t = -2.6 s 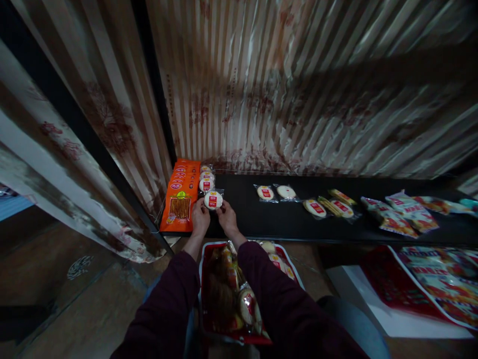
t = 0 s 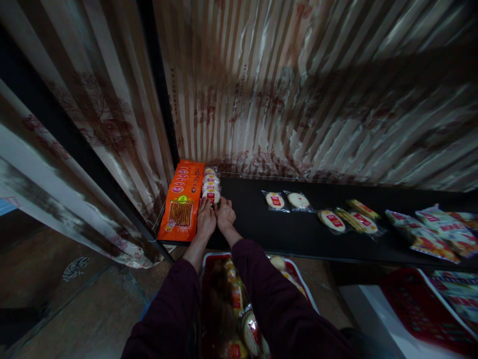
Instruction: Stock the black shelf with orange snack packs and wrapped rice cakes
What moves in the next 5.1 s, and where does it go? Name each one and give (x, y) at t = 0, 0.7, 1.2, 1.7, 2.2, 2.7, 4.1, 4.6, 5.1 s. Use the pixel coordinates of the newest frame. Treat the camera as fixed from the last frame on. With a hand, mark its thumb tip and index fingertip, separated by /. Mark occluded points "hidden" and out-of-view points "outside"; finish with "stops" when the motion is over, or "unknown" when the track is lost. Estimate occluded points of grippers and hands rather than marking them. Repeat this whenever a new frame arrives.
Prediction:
left hand: (211, 209)/(212, 199) (212, 206)/(212, 198) (214, 206)/(213, 199) (214, 207)/(213, 199) (213, 205)/(213, 198) (213, 204)/(213, 198) (223, 241)/(230, 231) (228, 279)/(232, 261) unknown
right hand: (216, 205)/(219, 200) (217, 205)/(220, 194) (219, 207)/(219, 195) (218, 206)/(219, 195) (218, 205)/(219, 194) (219, 204)/(219, 193) (230, 237)/(222, 226) (232, 270)/(223, 254) (240, 301)/(230, 289)

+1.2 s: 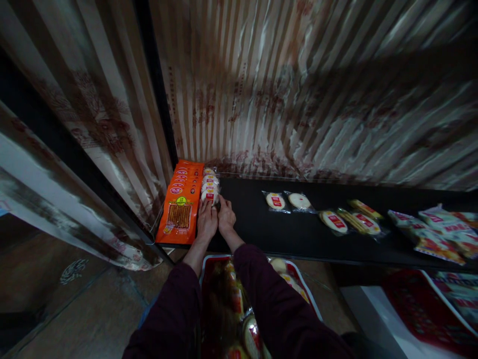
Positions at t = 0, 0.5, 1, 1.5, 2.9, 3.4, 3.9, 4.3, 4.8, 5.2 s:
left hand: (213, 208)/(212, 200) (213, 208)/(212, 200) (212, 207)/(212, 199) (212, 206)/(212, 199) (223, 244)/(230, 233) (228, 283)/(232, 264) unknown
right hand: (218, 208)/(218, 196) (218, 207)/(219, 196) (218, 206)/(219, 195) (218, 205)/(219, 194) (230, 239)/(222, 228) (232, 274)/(222, 257) (240, 305)/(230, 293) (263, 326)/(259, 301) (294, 340)/(295, 318) (282, 342)/(283, 318)

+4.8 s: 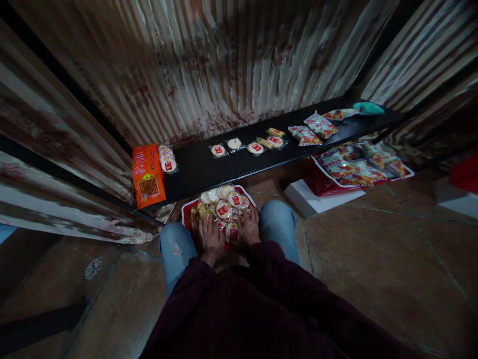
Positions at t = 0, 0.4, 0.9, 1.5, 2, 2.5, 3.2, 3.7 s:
wrapped round rice cake with red label: (232, 232) (232, 232) (228, 229) (227, 228) (222, 224) (216, 217) (217, 213) (215, 211)
left hand: (220, 230)/(219, 221) (227, 238)/(224, 225) (224, 237)/(221, 224) (225, 237)/(222, 220) (219, 228)/(218, 216) (213, 217)/(205, 207) (212, 217)/(211, 213) (214, 218)/(210, 211)
right hand: (238, 218)/(239, 209) (232, 222)/(233, 213) (234, 223)/(231, 214) (228, 223)/(229, 214) (228, 221)/(231, 207) unknown

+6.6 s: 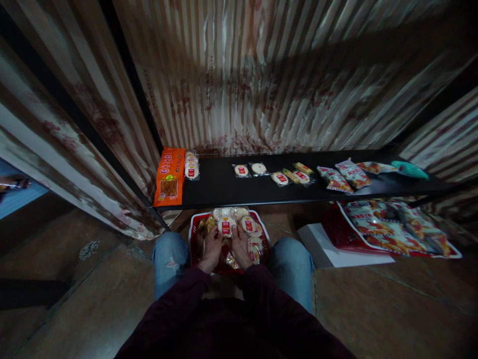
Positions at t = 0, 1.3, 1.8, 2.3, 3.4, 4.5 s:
wrapped round rice cake with red label: (226, 227) (210, 187) (202, 180) (198, 177) (194, 176) (193, 177)
left hand: (223, 233)/(223, 226) (203, 191)/(204, 186) (194, 185)/(195, 181) (189, 184)/(191, 178) (191, 184)/(191, 176) (193, 184)/(193, 177)
right hand: (234, 225)/(228, 223) (213, 189)/(214, 185) (206, 182)/(207, 178) (201, 181)/(202, 176) (200, 180)/(201, 174) (198, 181)/(199, 173)

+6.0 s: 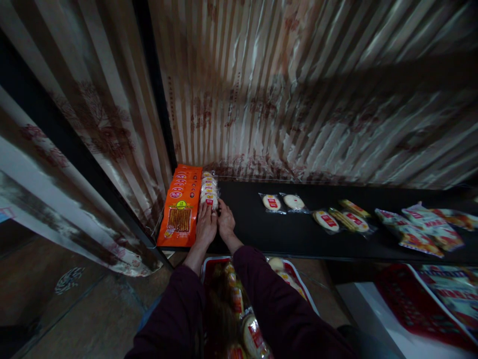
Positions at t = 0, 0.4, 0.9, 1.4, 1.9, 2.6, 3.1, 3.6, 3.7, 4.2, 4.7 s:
wrapped round rice cake with red label: hidden hidden hidden hidden (265, 302) (265, 302) (265, 298) (254, 294) (257, 298) (261, 308) (270, 312)
left hand: (213, 214)/(211, 205) (217, 217)/(217, 210) (220, 237)/(226, 229) (228, 277)/(232, 260) (251, 347)/(253, 315) (251, 320)/(248, 295) (257, 302)/(252, 278) (246, 294)/(242, 287) (250, 296)/(245, 292) (255, 308)/(251, 301) (259, 311)/(256, 305)
right hand: (217, 212)/(218, 200) (221, 217)/(222, 205) (226, 236)/(221, 226) (233, 271)/(225, 253) (272, 331)/(262, 312) (266, 334)/(261, 310) (269, 333)/(261, 310) (267, 326)/(265, 306) (266, 323)/(263, 305) (281, 326)/(271, 303) (279, 313)/(268, 289)

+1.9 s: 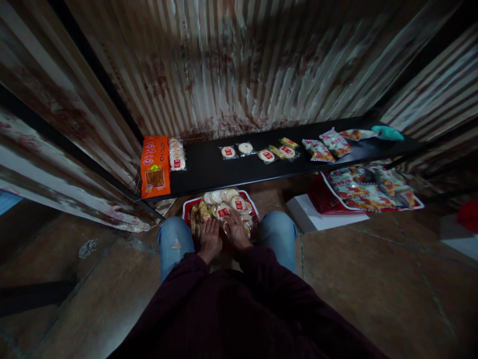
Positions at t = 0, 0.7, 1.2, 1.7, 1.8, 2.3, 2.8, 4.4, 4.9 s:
wrapped round rice cake with red label: (223, 211) (223, 211) (223, 209) (213, 207) (215, 208) (215, 211) (219, 210) (213, 213) (213, 209)
left hand: (217, 236)/(219, 222) (216, 224)/(216, 213) (220, 214)/(217, 204) (211, 211)/(209, 208) (213, 211)/(210, 210) (215, 214)/(213, 213) (215, 214)/(215, 213) unknown
right hand: (226, 224)/(222, 218) (225, 228)/(223, 218) (229, 228)/(223, 219) (226, 224)/(225, 215) (225, 223)/(224, 215) (229, 218)/(226, 211) (226, 211)/(222, 203) (220, 218)/(218, 210) (214, 220)/(216, 208)

